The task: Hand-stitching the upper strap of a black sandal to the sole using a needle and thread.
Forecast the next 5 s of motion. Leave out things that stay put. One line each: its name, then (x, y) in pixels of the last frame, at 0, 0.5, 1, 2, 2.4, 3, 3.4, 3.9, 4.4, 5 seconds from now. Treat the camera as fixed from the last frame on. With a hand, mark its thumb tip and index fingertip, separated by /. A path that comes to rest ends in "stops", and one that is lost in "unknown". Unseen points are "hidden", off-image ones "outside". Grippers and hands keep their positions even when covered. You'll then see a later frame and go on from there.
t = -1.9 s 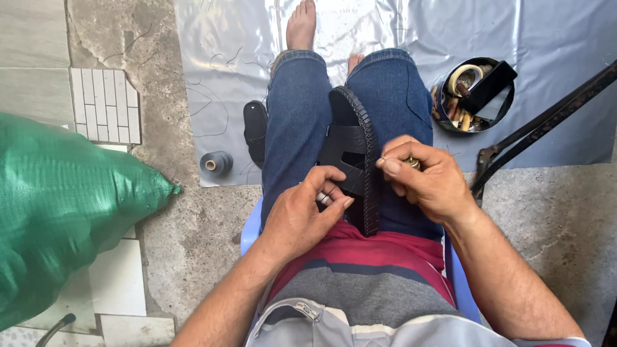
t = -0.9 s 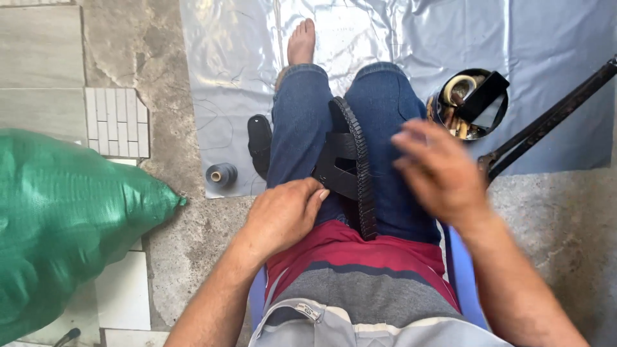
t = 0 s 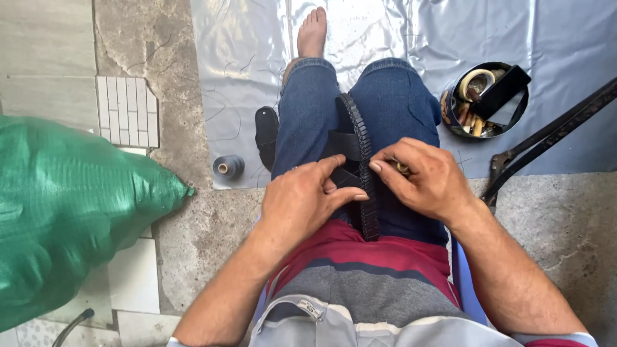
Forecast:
black sandal with cut-out strap: (355, 166) (356, 164) (349, 169) (355, 161) (357, 160) (358, 157) (357, 161) (362, 154) (363, 164) (363, 166)
wooden-handled stitching awl: (402, 168) (410, 170) (417, 173) (387, 163) (388, 161) (385, 159) (383, 163) (382, 164) (377, 161) (436, 154)
dark stitching thread: (369, 164) (349, 164) hidden hidden hidden hidden (288, 175) (368, 167) (382, 161) (397, 155)
left hand: (361, 196)/(342, 160) (352, 172)/(351, 155) (318, 185)/(328, 185) (368, 176)/(362, 168) (370, 176)/(367, 167) (375, 175)/(374, 163) (366, 176)/(365, 171) (363, 180)/(368, 178) (353, 169)/(355, 147) (363, 161)/(366, 147)
right hand: (375, 165)/(374, 162) (382, 165)/(381, 163) (385, 182)/(376, 161) (406, 172)/(380, 157) (407, 171)/(380, 157) (401, 162)/(384, 155) (390, 169)/(383, 157) (392, 173)/(379, 155) (389, 171)/(378, 154) (444, 182)/(414, 150)

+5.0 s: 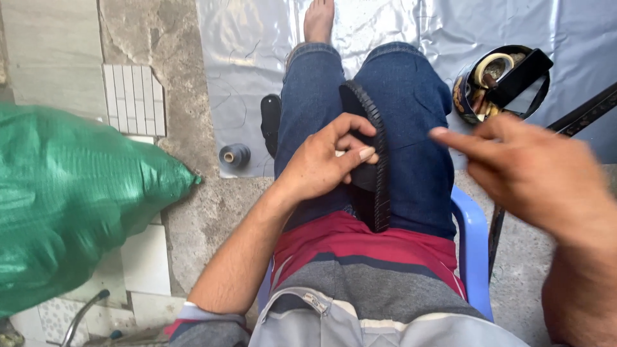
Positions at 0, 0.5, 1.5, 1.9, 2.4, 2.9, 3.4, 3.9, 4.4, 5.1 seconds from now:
black sandal with cut-out strap: (368, 156) (359, 156) (358, 157) (360, 154) (362, 153) (364, 156) (354, 160) (357, 160) (360, 155) (363, 152)
wooden-handled stitching awl: (447, 144) (430, 154) (420, 151) (417, 148) (420, 155) (419, 160) (427, 121) (388, 151) stops
dark stitching thread: (405, 145) (385, 157) (379, 152) (376, 149) (379, 149) (359, 155) hidden hidden hidden hidden
left hand: (369, 151)/(371, 136) (345, 172)/(348, 147) (334, 177)/(323, 184) (289, 194)/(314, 195) (368, 177)/(348, 153) (354, 166)/(359, 154) (217, 140)/(246, 144) (361, 173)/(346, 151) (371, 170)/(369, 158) (378, 169)/(378, 157)
right hand: (454, 173)/(424, 139) (396, 163)/(399, 152) (412, 145)/(407, 119) (390, 149)/(388, 144) (391, 153)/(388, 147) (390, 156)/(386, 150) (421, 148)/(403, 109) (413, 163)/(383, 148) (413, 161)/(386, 144) (409, 159)/(390, 141)

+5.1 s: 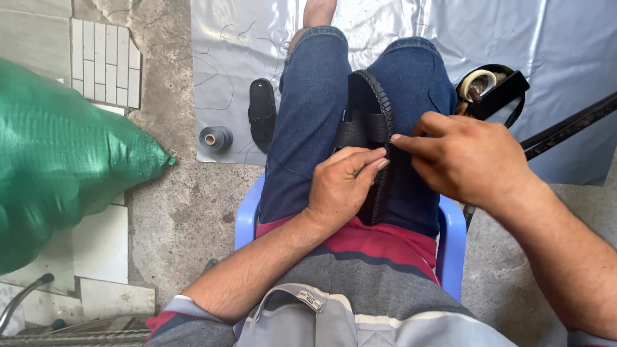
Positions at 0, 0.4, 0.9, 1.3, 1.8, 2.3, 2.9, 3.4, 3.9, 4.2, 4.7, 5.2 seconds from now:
wooden-handled stitching awl: (395, 144) (393, 139) (393, 142) (393, 143) (390, 144) (438, 142) (426, 156) (604, 108) (422, 142) (424, 145) (426, 149) (456, 117)
dark stitching thread: hidden hidden hidden hidden hidden hidden (383, 153) (409, 127) (441, 94) (439, 94) (356, 142) (434, 94)
left hand: (382, 163)/(383, 151) (381, 161)/(381, 150) (354, 178)/(346, 180) (358, 149)/(365, 139) (364, 156)/(358, 133) (369, 138)/(384, 115) (356, 160)/(368, 120) (344, 150)/(333, 151) (337, 207)/(349, 219) (362, 178)/(346, 136) (358, 156)/(359, 142) (240, 149)/(237, 162)
right hand: (413, 155)/(396, 136) (399, 145)/(398, 137) (405, 152)/(393, 137) (405, 149)/(391, 135) (402, 148)/(390, 135) (454, 167)/(431, 123) (394, 162)/(385, 156) outside (398, 139)/(396, 134) (397, 145)/(394, 139) (392, 143)/(391, 138) (466, 143)/(452, 111)

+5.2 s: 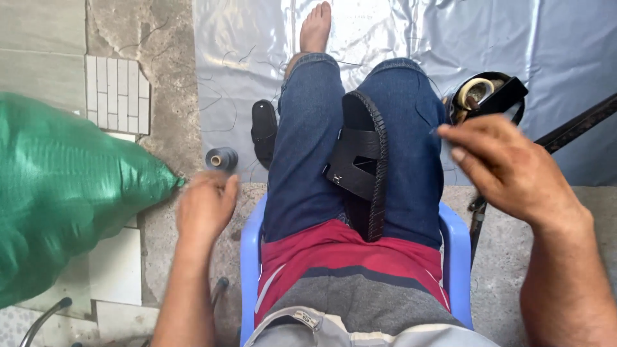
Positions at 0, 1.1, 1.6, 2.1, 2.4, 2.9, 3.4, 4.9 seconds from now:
wooden-handled stitching awl: (443, 135) (390, 154) (386, 152) (380, 159) (382, 158) (380, 158) (380, 159) (410, 159)
dark stitching thread: (420, 114) hidden hidden hidden hidden hidden (372, 174) (393, 158)
left hand: (240, 173)/(238, 186) (384, 139)/(382, 126) (382, 139)/(383, 127) (333, 192)/(333, 180) (363, 193)/(364, 192) (352, 192)/(355, 185) (365, 189)/(369, 186) (377, 172)/(380, 145)
right hand: (455, 159)/(439, 129) (407, 168)/(389, 148) (390, 160)/(396, 159) (397, 160)/(382, 153) (396, 159)/(383, 153) (397, 157)/(385, 152) (394, 159)/(383, 154) (438, 182)/(404, 145)

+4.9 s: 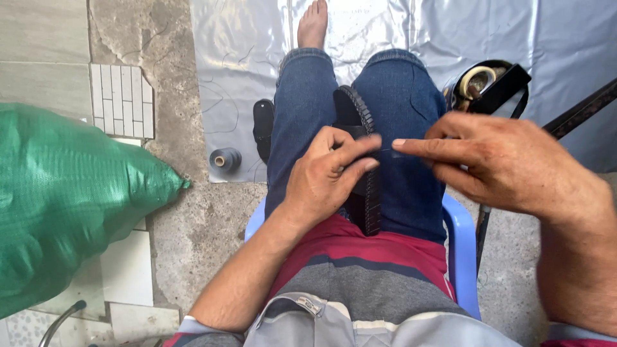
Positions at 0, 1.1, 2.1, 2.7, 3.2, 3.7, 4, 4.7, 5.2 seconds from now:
wooden-handled stitching awl: (405, 150) (527, 145) (417, 166) (453, 154) (388, 150) stops
dark stitching thread: (388, 149) (380, 172) (338, 164) hidden hidden hidden hidden hidden hidden
left hand: (372, 164)/(374, 138) (340, 181)/(345, 166) (345, 175)/(342, 160) (247, 170)/(236, 167) (371, 176)/(354, 110) (382, 165)/(365, 105) (385, 166)/(371, 106) (377, 169)/(362, 109) (323, 192)/(324, 183)
right hand: (433, 172)/(397, 136) (432, 161)/(431, 136) (381, 156)/(376, 149) (455, 179)/(439, 147) (411, 159)/(385, 145) (405, 159)/(392, 143) (402, 152)/(386, 143) (386, 146)/(388, 144) (387, 152)/(389, 143)

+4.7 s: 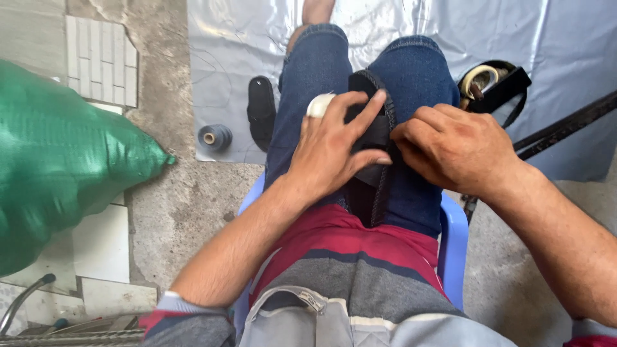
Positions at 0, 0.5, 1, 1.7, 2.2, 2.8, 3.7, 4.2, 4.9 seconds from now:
wooden-handled stitching awl: (401, 138) (402, 138) (402, 138) (398, 139) (405, 146) (432, 151) stops
dark stitching thread: hidden hidden hidden hidden hidden (414, 151) (395, 145) (397, 145) (343, 158)
left hand: (387, 159)/(380, 93) (329, 180)/(331, 170) (382, 158)/(388, 149) (374, 154)/(365, 132) (371, 153)/(400, 118) (400, 152)/(405, 140) (365, 168)/(373, 157) (344, 194)/(354, 196) (350, 174)/(347, 155)
right hand: (401, 135)/(404, 134) (403, 142)/(406, 133) (409, 142)/(406, 132) (406, 140)/(405, 129) (434, 160)/(410, 131) (462, 168)/(428, 132) (540, 137)/(549, 107) (405, 146)/(406, 141) (397, 142)/(397, 138)

